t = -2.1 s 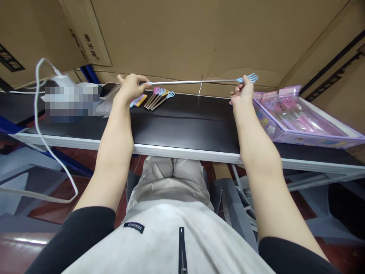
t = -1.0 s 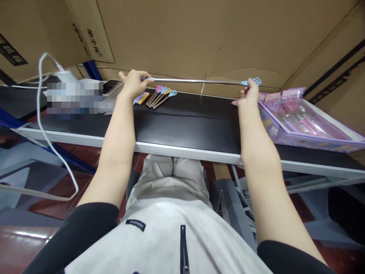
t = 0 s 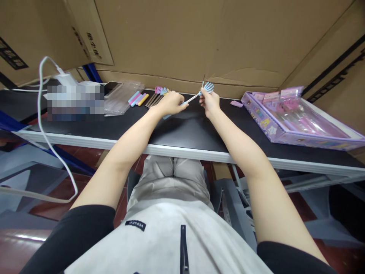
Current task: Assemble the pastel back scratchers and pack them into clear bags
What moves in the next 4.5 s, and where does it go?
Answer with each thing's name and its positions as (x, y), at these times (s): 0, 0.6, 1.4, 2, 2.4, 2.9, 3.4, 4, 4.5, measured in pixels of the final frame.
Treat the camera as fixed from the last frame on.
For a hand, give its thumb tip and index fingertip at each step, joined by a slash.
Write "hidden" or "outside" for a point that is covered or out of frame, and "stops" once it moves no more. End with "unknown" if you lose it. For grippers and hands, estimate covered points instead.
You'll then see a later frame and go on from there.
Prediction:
blue telescopic back scratcher: (189, 101) (185, 104) (210, 106) stops
left hand: (186, 105)/(182, 109) (192, 108)/(182, 112) (182, 110)/(183, 111) (182, 110)/(183, 112) (182, 110)/(183, 112) (182, 111)/(183, 112) (182, 108)/(181, 112) (114, 90)/(112, 88) (122, 100)/(107, 96)
right hand: (194, 83)/(201, 91) (180, 103)/(183, 101) (209, 108)/(206, 103) (211, 105)/(207, 104) (210, 106)/(207, 103) (201, 106)/(200, 103) (192, 110)/(189, 107) stops

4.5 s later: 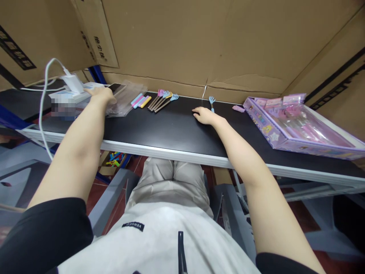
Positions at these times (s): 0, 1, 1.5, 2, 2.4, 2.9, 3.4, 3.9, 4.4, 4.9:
clear plastic bag: (124, 95) (149, 81) (164, 72) (160, 89) (164, 96) (166, 94) (165, 99) (163, 103) stops
right hand: (194, 114)/(191, 110) (194, 115)/(191, 110) (184, 100)/(185, 101) (188, 112)/(188, 108) (191, 107)/(193, 105) (192, 104)/(194, 104) (189, 104)/(192, 104) (187, 107)/(190, 106) (180, 107)/(190, 108) (179, 105)/(191, 109)

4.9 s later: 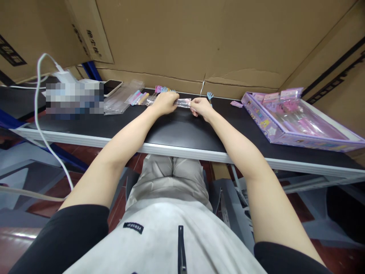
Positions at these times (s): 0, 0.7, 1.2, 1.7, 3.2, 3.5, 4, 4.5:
blue telescopic back scratcher: (210, 104) (210, 104) (210, 105) (210, 106) (204, 101) (204, 100) (192, 101) (181, 102)
left hand: (175, 106)/(178, 105) (165, 103)/(169, 102) (165, 104)/(169, 102) (165, 104)/(168, 104) (163, 104)/(167, 102) (163, 103)/(167, 98) (164, 105)/(169, 101) (165, 105)/(169, 103)
right hand: (177, 101)/(190, 105) (209, 111)/(211, 110) unknown

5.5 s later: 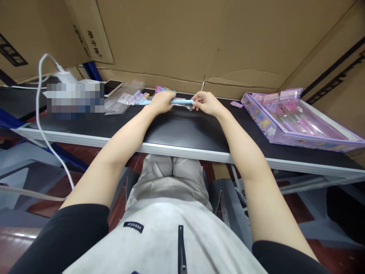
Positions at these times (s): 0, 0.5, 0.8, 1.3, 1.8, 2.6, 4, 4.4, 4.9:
blue telescopic back scratcher: (165, 101) (164, 103) (163, 103) (164, 104) (164, 105) (179, 105) (180, 108) (176, 108) (172, 107)
clear plastic bag: (159, 100) (159, 101) (158, 101) (158, 102) (160, 104) (179, 105) (181, 108) (178, 107) (174, 107)
left hand: (170, 104)/(173, 103) (172, 106)/(176, 105) (172, 107)/(177, 106) (172, 107)/(177, 106) (173, 107)/(178, 106) (182, 105)/(186, 105) (174, 111)/(180, 109) (170, 110)/(177, 109) (169, 109)/(173, 109)
right hand: (186, 105)/(189, 103) (185, 108)/(188, 107) (183, 110)/(188, 109) (186, 111)/(189, 110) (187, 103)/(189, 101) (174, 111)/(185, 113) (194, 113)/(192, 111) (194, 113)/(192, 111) (199, 107)/(196, 107)

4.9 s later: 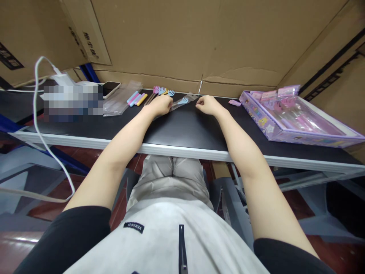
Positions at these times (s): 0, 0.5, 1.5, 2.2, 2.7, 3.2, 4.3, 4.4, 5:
blue telescopic back scratcher: (171, 107) (167, 106) (166, 106) (166, 107) (165, 108) stops
clear plastic bag: (173, 107) (169, 106) (169, 106) (169, 106) (168, 107) (166, 108) (166, 108) (166, 109) (166, 111)
small pink label card: (234, 102) (234, 102) (232, 101) (232, 101) (215, 91) (192, 99) (202, 94) (202, 96) (203, 98)
left hand: (168, 109)/(171, 109) (161, 111)/(169, 108) (163, 111)/(170, 109) (161, 110)/(169, 109) (162, 111)/(169, 109) (161, 111)/(169, 110) (164, 110)/(167, 109) (166, 111)/(170, 108) (199, 111)/(200, 98)
right hand: (198, 106)/(195, 106) (234, 106)/(232, 103) (235, 105)/(235, 99) (234, 102)/(231, 100) (211, 88)/(214, 92) (190, 98)/(191, 100) (198, 97)/(204, 92) (199, 99)/(203, 94) (198, 97)/(200, 96)

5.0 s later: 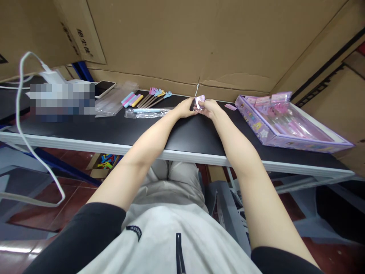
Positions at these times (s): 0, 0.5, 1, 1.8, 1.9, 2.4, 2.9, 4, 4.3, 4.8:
small pink label card: (200, 101) (199, 99) (198, 100) (197, 103) (197, 103) (197, 104) (196, 105) (190, 105) (191, 104) (194, 106)
left hand: (195, 114)/(197, 100) (192, 115)/(192, 104) (194, 114)/(194, 99) (191, 115)/(191, 104) (191, 115)/(191, 103) (192, 115)/(191, 103) (193, 114)/(192, 104) (192, 113)/(192, 105) (193, 113)/(191, 104) (192, 114)/(187, 101)

